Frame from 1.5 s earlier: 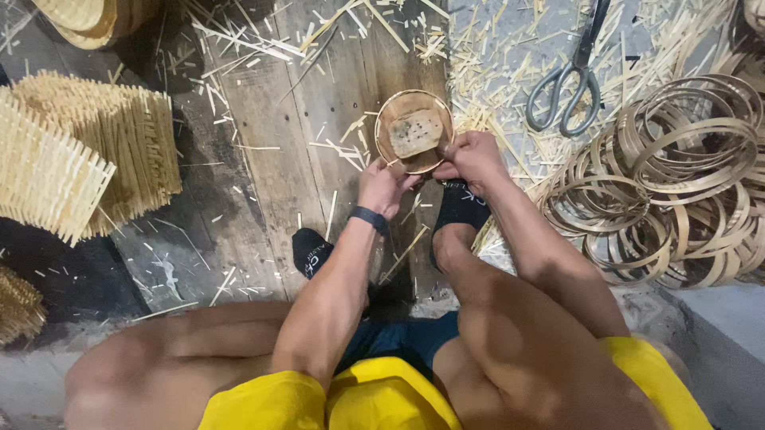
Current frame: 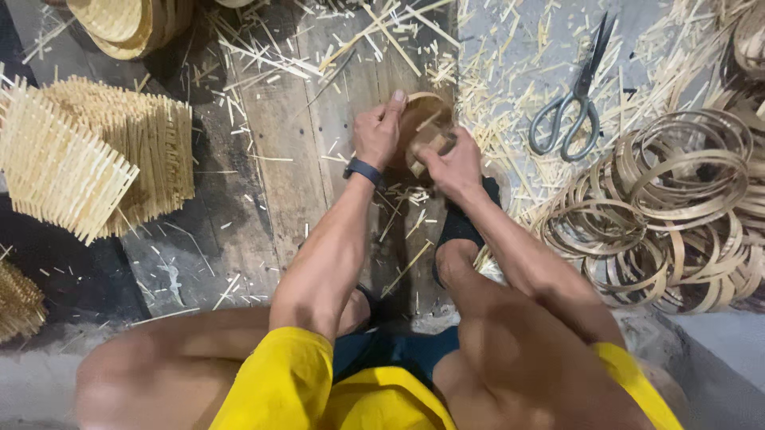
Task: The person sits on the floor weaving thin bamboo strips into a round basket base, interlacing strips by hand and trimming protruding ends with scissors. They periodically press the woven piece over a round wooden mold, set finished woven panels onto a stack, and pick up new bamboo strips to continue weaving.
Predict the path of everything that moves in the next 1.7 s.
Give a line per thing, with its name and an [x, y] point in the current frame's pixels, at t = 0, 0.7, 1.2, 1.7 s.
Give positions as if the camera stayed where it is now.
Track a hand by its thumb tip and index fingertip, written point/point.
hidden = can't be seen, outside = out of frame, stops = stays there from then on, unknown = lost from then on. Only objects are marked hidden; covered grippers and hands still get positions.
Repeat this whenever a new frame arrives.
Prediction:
round woven bamboo basket: [418, 125] [358, 117] [357, 130] [355, 127]
round wooden mold with block handle: [429, 141] [441, 176] stops
left hand: [393, 88]/[397, 104] [312, 84]/[329, 82] [323, 106]/[327, 111] [334, 150]/[330, 150]
right hand: [423, 149]/[438, 135] [452, 177]/[449, 165] [450, 177]/[450, 167] [447, 175]/[443, 162]

